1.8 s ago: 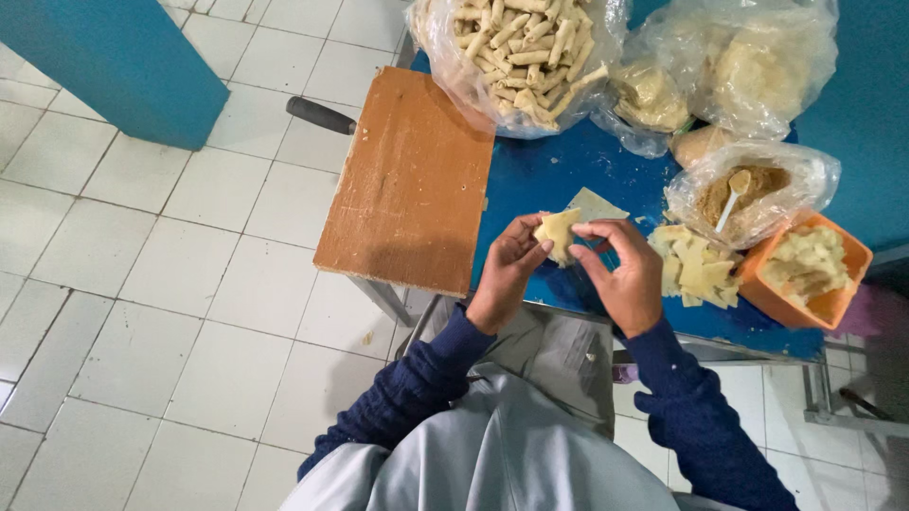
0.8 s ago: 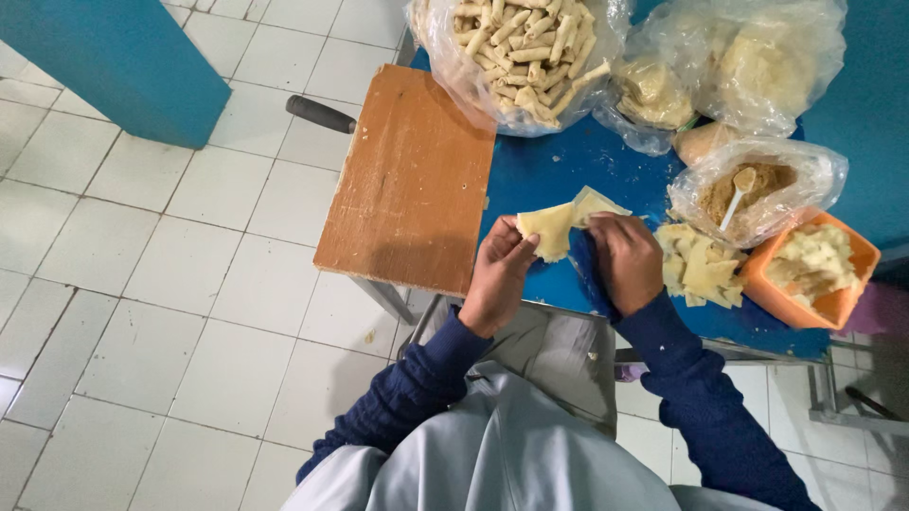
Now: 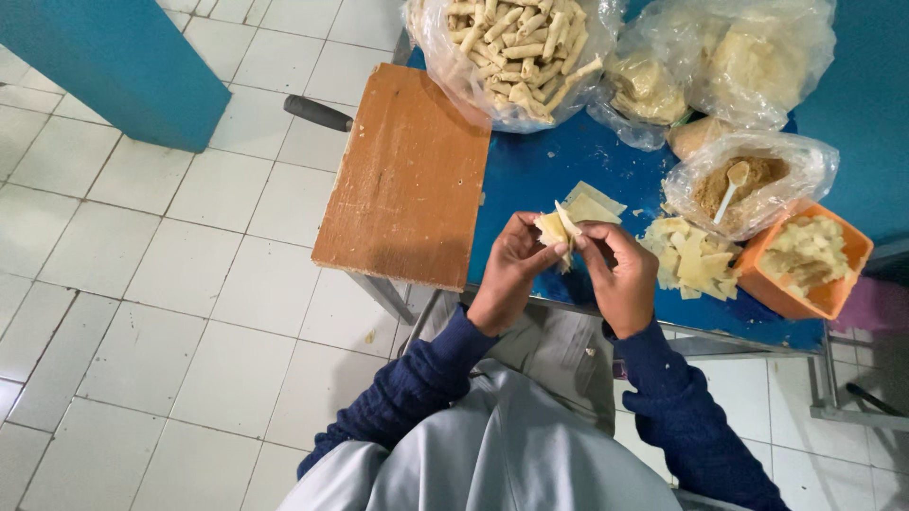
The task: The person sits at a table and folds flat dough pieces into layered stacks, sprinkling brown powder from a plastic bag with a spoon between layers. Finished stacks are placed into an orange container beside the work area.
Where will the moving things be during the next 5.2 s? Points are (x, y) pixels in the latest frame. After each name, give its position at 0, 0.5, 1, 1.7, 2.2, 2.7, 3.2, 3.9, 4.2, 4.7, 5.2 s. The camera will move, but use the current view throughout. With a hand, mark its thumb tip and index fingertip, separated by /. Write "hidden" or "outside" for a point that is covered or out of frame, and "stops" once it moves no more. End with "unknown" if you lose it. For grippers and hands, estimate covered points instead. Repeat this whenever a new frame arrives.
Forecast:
thin pale dough sheet: (567, 226) (629, 187) (583, 222) (590, 216) hidden hidden hidden hidden hidden hidden hidden
thin pale dough sheet: hidden (541, 234) (530, 222) (561, 228) (586, 237) (564, 241) (607, 225) (586, 229) (586, 219) stops
thin pale dough sheet: hidden hidden hidden hidden hidden hidden (543, 245) (533, 231) (556, 238) (579, 258) (612, 231)
left hand: (561, 245)/(547, 222) (529, 226)/(520, 221) (515, 220)/(516, 213) (564, 247)/(554, 228) (556, 240)/(555, 233) (559, 244)/(559, 240) (526, 231)/(534, 229) (518, 225)/(528, 217) (547, 243)/(550, 230) (551, 245)/(546, 243) (535, 239)/(534, 239)
right hand: (581, 236)/(582, 228) (638, 199)/(637, 193) (596, 247)/(581, 230) (579, 246)/(577, 242) (608, 243)/(602, 240) (587, 254)/(583, 251) (653, 225)/(651, 220) (588, 266)/(575, 249) (566, 257)/(579, 233) (603, 250)/(586, 235) (636, 223)/(636, 210)

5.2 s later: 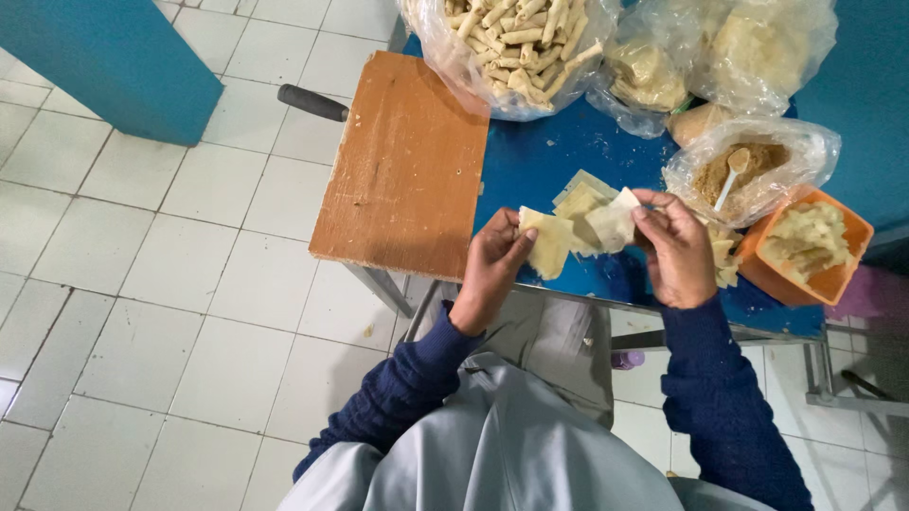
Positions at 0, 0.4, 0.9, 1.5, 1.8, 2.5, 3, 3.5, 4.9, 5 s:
thin pale dough sheet: (612, 220) (582, 222) (584, 218) (584, 218) (584, 218) hidden hidden hidden hidden hidden
thin pale dough sheet: (547, 240) (530, 234) (540, 234) (564, 239) (573, 242) (583, 240) (582, 229) hidden hidden hidden
thin pale dough sheet: hidden hidden hidden hidden hidden (536, 227) (577, 258) (579, 256) (590, 259) (590, 259)
left hand: (534, 229)/(533, 229) (520, 223)/(520, 221) (528, 226)/(536, 223) (567, 245)/(556, 237) (557, 250)/(549, 247) (517, 219)/(508, 233) (565, 260)/(551, 244) (567, 265)/(571, 229) (563, 278)/(562, 270) (560, 279)/(561, 271)
right hand: (636, 212)/(636, 199) (590, 235)/(592, 198) (596, 246)/(632, 187) (574, 250)/(577, 244) (589, 251)/(588, 247) (590, 261)/(586, 253) (593, 258)/(600, 260) (590, 251)/(598, 238) (751, 286)/(782, 282) (769, 303)/(803, 294)

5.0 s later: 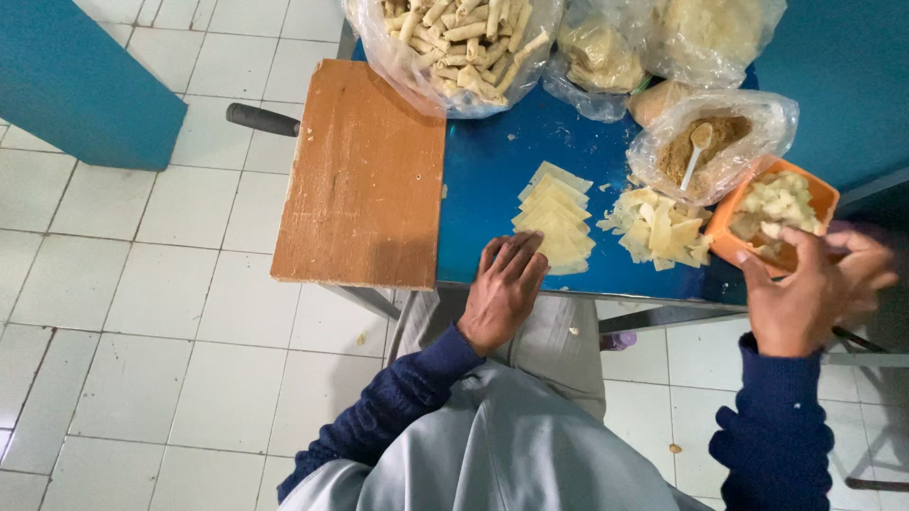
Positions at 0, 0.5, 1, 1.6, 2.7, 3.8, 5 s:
left hand: (539, 272)/(539, 263) (543, 267)/(544, 250) (551, 271)/(543, 232) (558, 268)/(544, 241) (562, 262)/(545, 234) stops
right hand: (749, 274)/(781, 262) (700, 260)/(704, 240) (609, 236)/(575, 213) (604, 238)/(557, 206) (600, 212)/(555, 197) (761, 278)/(768, 267) (603, 192)/(547, 178)

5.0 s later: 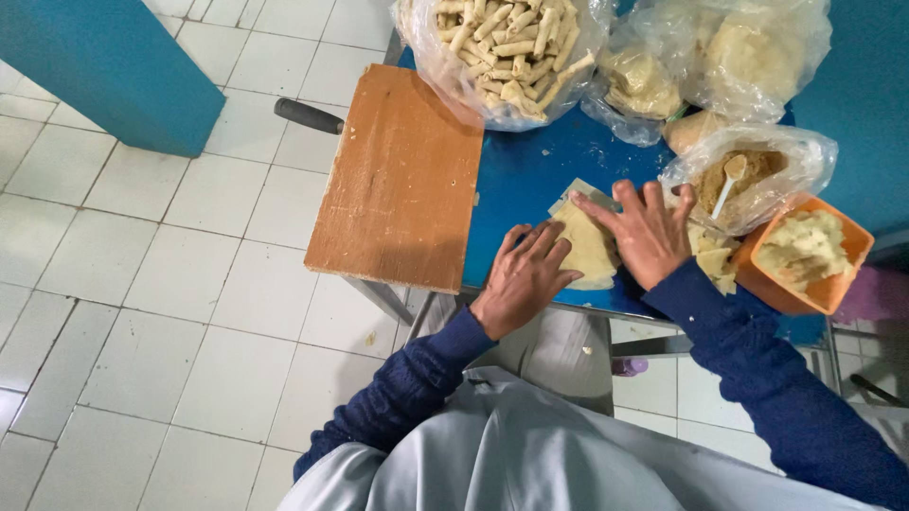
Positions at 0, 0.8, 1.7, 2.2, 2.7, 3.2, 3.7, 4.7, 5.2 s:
small white plastic spoon: (729, 185) (729, 185) (721, 183) (733, 182) (737, 210) (746, 210) (604, 267) (775, 191) (726, 188)
left hand: (578, 274)/(564, 247) (577, 272)/(566, 248) (567, 266)/(563, 248) (566, 266)/(563, 248) (561, 265)/(563, 244) (555, 276)/(536, 259) (549, 268)/(542, 264) (565, 287)/(567, 256) (569, 289)/(570, 260)
right hand: (629, 214)/(574, 196) (624, 199)/(601, 177) (738, 209)/(752, 188) (750, 203)/(757, 190) (768, 228)/(762, 222) (786, 241)/(782, 230) (648, 282)/(639, 269) (811, 233)/(807, 208) (607, 288)/(617, 277)

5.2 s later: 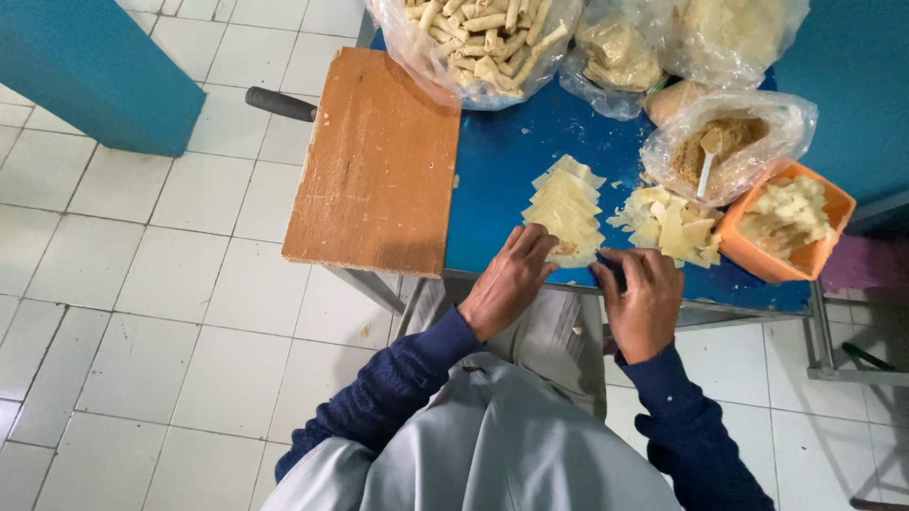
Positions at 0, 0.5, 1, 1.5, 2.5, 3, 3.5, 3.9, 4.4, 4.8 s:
small white plastic spoon: (707, 159) (707, 159) (707, 159) (707, 159) (707, 159) (707, 159) (707, 159) (711, 160) (714, 162) (735, 162)
thin pale dough sheet: (572, 248) (568, 249) (562, 250) (564, 244) (557, 234) (558, 214) (556, 198) hidden hidden hidden
left hand: (556, 270)/(556, 240) (556, 275)/(556, 244) (559, 280)/(554, 246) (544, 245)/(554, 237) (541, 239)/(544, 233) (558, 278)/(555, 249) stops
right hand: (594, 267)/(604, 256) (589, 259)/(584, 246) (582, 260)/(579, 249) (576, 246)/(573, 237) (572, 253)/(569, 234) (584, 216)/(555, 182) (567, 207)/(558, 167) outside (701, 183)/(725, 173) (764, 181)/(760, 178)

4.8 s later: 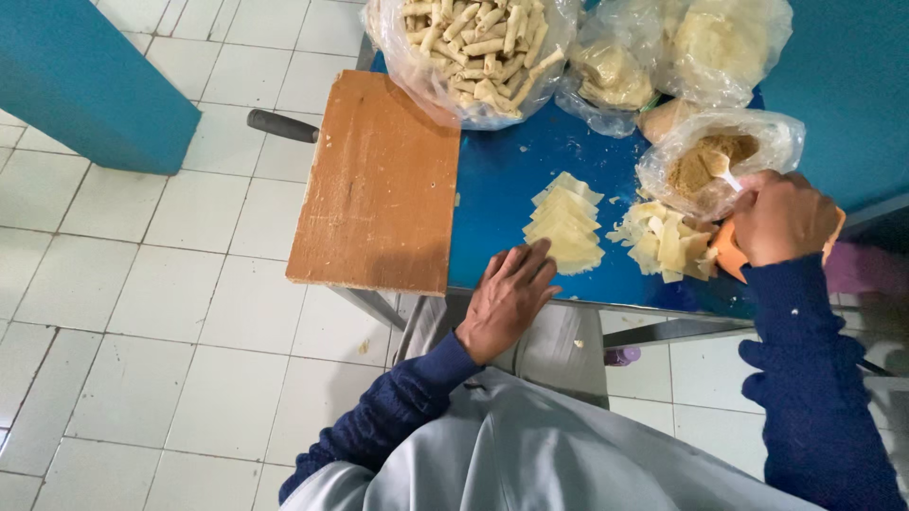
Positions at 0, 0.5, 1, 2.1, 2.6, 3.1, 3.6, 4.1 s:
small white plastic spoon: (726, 175) (712, 196) (650, 229) (739, 177) (695, 167) stops
left hand: (557, 292)/(551, 268) (552, 287)/(547, 264) (536, 261)/(524, 250) (541, 257)/(540, 254) (542, 264)/(550, 254) (543, 257)/(549, 248) (566, 271)/(558, 242) (550, 243)/(558, 238)
right hand: (755, 193)/(751, 190) (735, 202)/(736, 204) (687, 248)/(677, 237) (747, 201)/(742, 192) (591, 260)/(602, 252) (595, 253)/(603, 248) (591, 264)/(584, 250) (581, 240)/(581, 230)

